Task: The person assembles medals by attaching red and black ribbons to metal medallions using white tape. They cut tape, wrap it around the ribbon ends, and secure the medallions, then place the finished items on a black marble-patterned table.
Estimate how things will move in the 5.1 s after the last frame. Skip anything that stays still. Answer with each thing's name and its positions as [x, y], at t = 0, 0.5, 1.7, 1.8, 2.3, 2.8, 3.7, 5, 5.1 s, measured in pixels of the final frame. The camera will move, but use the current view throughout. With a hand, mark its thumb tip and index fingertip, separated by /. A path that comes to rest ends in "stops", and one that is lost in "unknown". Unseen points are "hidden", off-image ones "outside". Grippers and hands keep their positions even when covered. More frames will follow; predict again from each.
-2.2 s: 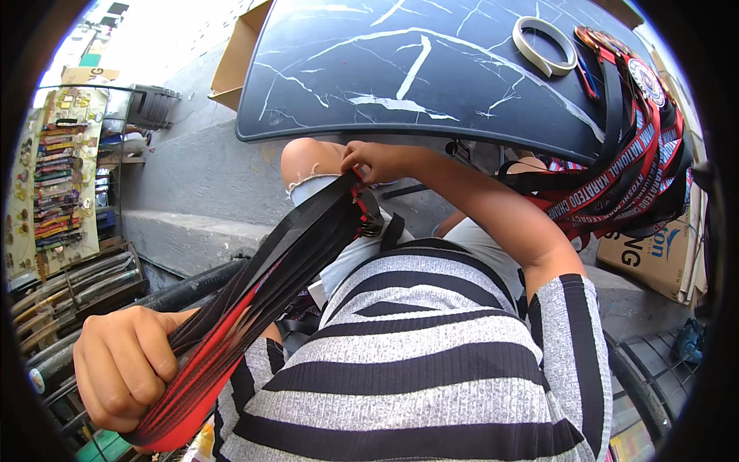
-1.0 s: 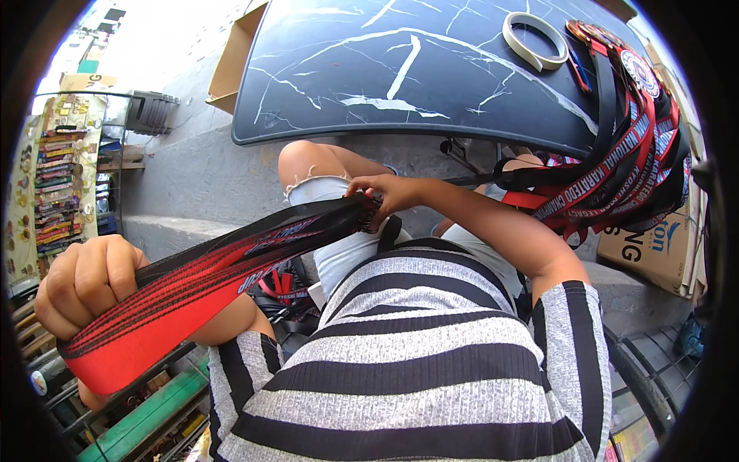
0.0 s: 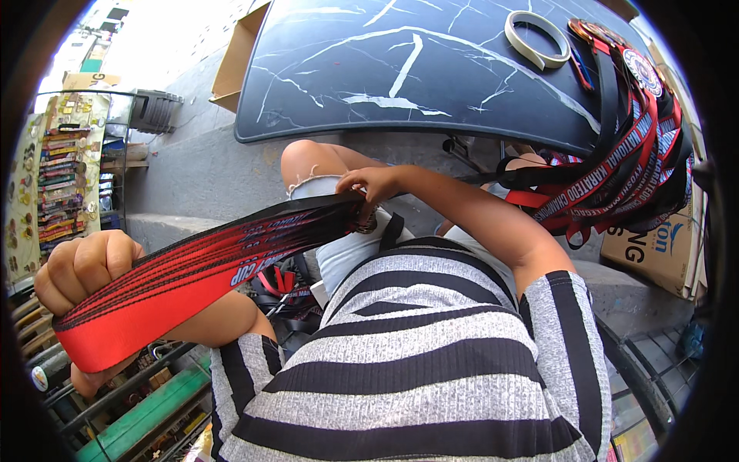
bundle of medals with red and black ribbons: [202, 263] [204, 265] [377, 252] [404, 239] [456, 225] [432, 207] [415, 222] [426, 194] [431, 195]
roll of white tape: [537, 39] [537, 39] [537, 39] [537, 39] [537, 39] [537, 39] [537, 39] [511, 130] [504, 251]
left hand: [97, 379]/[78, 313] [98, 386]/[80, 314] [360, 298]/[343, 214] [381, 276]/[365, 213] [453, 267]/[452, 206] [426, 241]/[433, 181] [418, 217]/[402, 217] [442, 219]/[450, 211] [445, 221]/[457, 211]
right hand: [365, 222]/[334, 197] [368, 234]/[339, 207] [394, 224]/[363, 189] [404, 226]/[366, 188] [444, 249]/[434, 152] [452, 236]/[439, 166] [443, 245]/[426, 202] [563, 168]/[558, 142] [576, 268]/[553, 245]

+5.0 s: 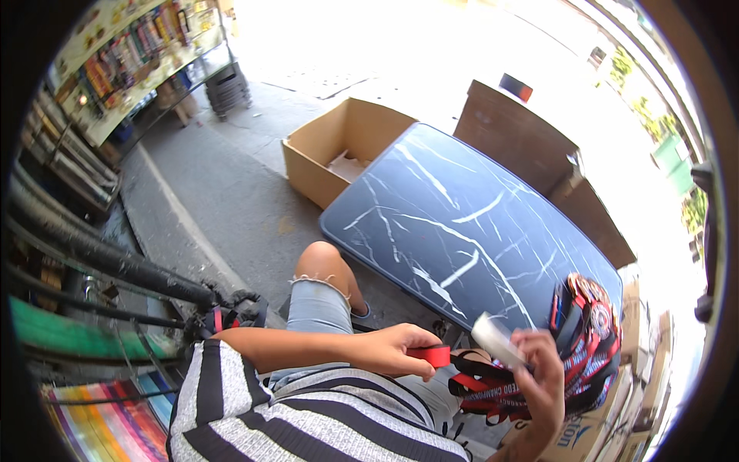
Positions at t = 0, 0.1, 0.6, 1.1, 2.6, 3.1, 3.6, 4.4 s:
bundle of medals with red and black ribbons: [430, 356] [432, 358] [420, 354] [418, 358] [398, 388] stops
roll of white tape: [499, 343] [470, 404] [434, 370] [437, 362] [419, 392] [412, 394] [410, 393] [417, 391]
red and blue thread snips: [555, 311] [555, 311] [555, 311] [555, 311] [555, 311] [547, 311] [538, 311] [466, 376]
left hand: [435, 375]/[436, 372] [437, 377]/[440, 373] [426, 392]/[434, 371] [429, 391]/[428, 374] [406, 418]/[405, 409] [398, 416]/[391, 405] [395, 415]/[393, 404] [404, 419]/[396, 409]
right hand: [515, 372]/[520, 358] [505, 422]/[497, 408] [454, 373]/[452, 351] [449, 365]/[457, 356] [463, 313]/[479, 295] [543, 306]/[559, 293] [537, 322]/[545, 304] [474, 368]/[467, 377]

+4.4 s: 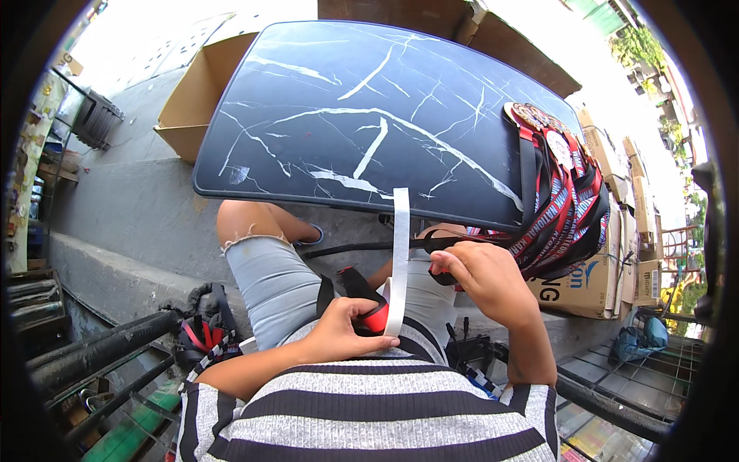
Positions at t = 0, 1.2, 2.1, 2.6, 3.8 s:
bundle of medals with red and black ribbons: [368, 310] [381, 308] [385, 315] [386, 318] [385, 325]
roll of white tape: [391, 310] [408, 303] [410, 314] [410, 313] [410, 323]
red and blue thread snips: [439, 269] [487, 240] [463, 158] [455, 287] [430, 303]
strip of white tape: hidden [431, 267] [426, 237] [426, 236] [410, 259]
left hand: [397, 343]/[384, 335] [405, 343]/[399, 329] [405, 349]/[398, 337] [404, 350]/[397, 340] [401, 357]/[396, 347]
right hand: [443, 256]/[442, 267] [445, 239]/[449, 235] [434, 176]/[464, 157] [473, 289]/[464, 294] [443, 302]/[434, 308]

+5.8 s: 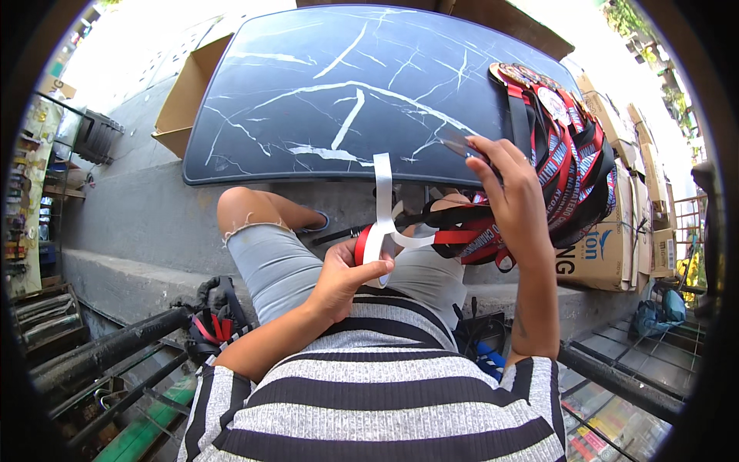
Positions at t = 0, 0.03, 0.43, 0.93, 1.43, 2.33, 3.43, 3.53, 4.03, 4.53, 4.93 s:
bundle of medals with red and black ribbons: [363, 245] [362, 245] [361, 255] [361, 263] [360, 264] [378, 278] [334, 243] [339, 239] [350, 244] [350, 249] [348, 252]
roll of white tape: [381, 249] [381, 249] [379, 260] [379, 267] [380, 265] [404, 286] [483, 127] stops
strip of white tape: [413, 241] [412, 242] [400, 238] [408, 237] [402, 244] [424, 235] [517, 161] [443, 214] [381, 236] [375, 251] [410, 290]
left hand: [391, 264]/[386, 255] [391, 263]/[385, 255] [390, 272]/[387, 262] [389, 282]/[386, 268] [388, 285]/[385, 271] [400, 330]/[395, 300] [330, 243]/[345, 259] [336, 249]/[352, 255] [351, 260]/[367, 254] [368, 262]/[375, 259] [351, 256]/[366, 264]
right hand: [470, 183]/[469, 165] [471, 157]/[474, 140] [414, 225]/[403, 205] [418, 242]/[413, 232] [413, 251]/[410, 244] [432, 288]/[421, 223] [522, 166]/[514, 136] [465, 222]/[438, 203] [394, 292]/[375, 212] [406, 256]/[392, 216] [395, 274]/[415, 264]

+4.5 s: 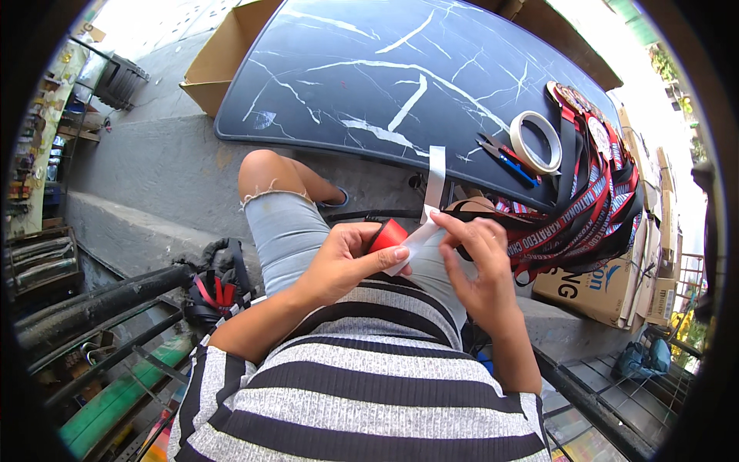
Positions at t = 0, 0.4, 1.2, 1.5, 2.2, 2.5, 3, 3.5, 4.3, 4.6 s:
bundle of medals with red and black ribbons: [388, 238] [385, 240] [406, 245] [404, 246] [391, 284] [362, 293] [372, 304] [377, 303] [363, 278] [363, 291]
strip of white tape: [413, 244] [440, 290] [415, 256] [408, 250] [380, 288] [359, 302] [365, 315] [361, 320] [365, 296] [373, 291]
left hand: [405, 255]/[410, 252] [388, 245]/[399, 255] [405, 253]/[417, 262] [406, 244]/[416, 259] [394, 299]/[372, 307] [359, 303]/[361, 264] [358, 320]/[364, 235] [360, 314]/[348, 275] [368, 297]/[363, 263] [353, 305]/[357, 279]
right hand: [441, 255]/[438, 212] [428, 271]/[449, 264] [429, 267]/[430, 286] [421, 268]/[421, 289] [398, 305]/[400, 222] [395, 320]/[392, 283] [402, 329]/[390, 289] [404, 325]/[383, 280] [392, 283]/[391, 261] [396, 293]/[395, 278]

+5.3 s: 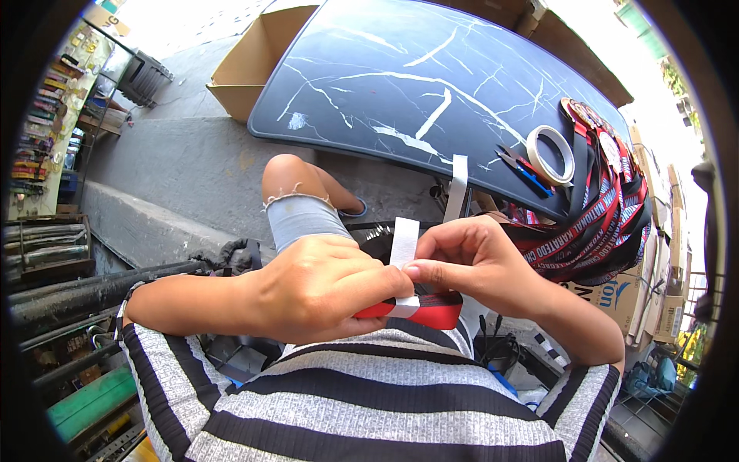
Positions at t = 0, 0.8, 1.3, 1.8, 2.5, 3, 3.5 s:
bundle of medals with red and black ribbons: [410, 308] [414, 304] [416, 287] [407, 267] [426, 266] [401, 297] [385, 309]
strip of white tape: [404, 260] [429, 268] [431, 279] [428, 274] [440, 262] [414, 297] [390, 308]
left hand: [381, 315]/[396, 288] [418, 318]/[403, 296] [426, 301]/[423, 297] [416, 282]/[428, 282] [456, 281]/[455, 281] [406, 321]/[426, 275] [379, 320]/[386, 274]
right hand: [409, 272]/[406, 282] [431, 289]/[430, 283] [450, 287]/[451, 272] [434, 303]/[436, 293] [428, 291]/[430, 300] [424, 307]/[432, 269] [408, 313]/[410, 284]

